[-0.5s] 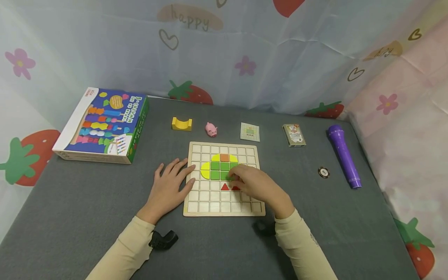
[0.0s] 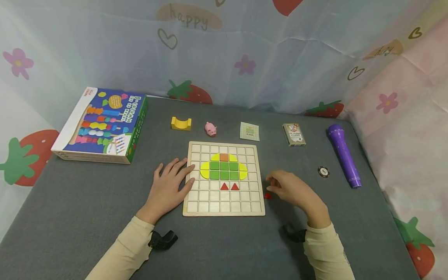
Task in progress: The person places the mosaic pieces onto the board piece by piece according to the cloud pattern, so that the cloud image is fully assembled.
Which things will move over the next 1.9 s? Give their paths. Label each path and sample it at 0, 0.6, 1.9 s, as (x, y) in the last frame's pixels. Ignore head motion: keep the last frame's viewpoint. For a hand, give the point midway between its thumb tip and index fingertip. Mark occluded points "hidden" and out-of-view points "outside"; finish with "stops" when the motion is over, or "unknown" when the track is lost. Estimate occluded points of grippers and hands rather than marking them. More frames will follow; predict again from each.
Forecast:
red triangle mosaic piece: (268, 195) (267, 194) (218, 185)
right hand: (261, 183) (263, 190) (219, 179)

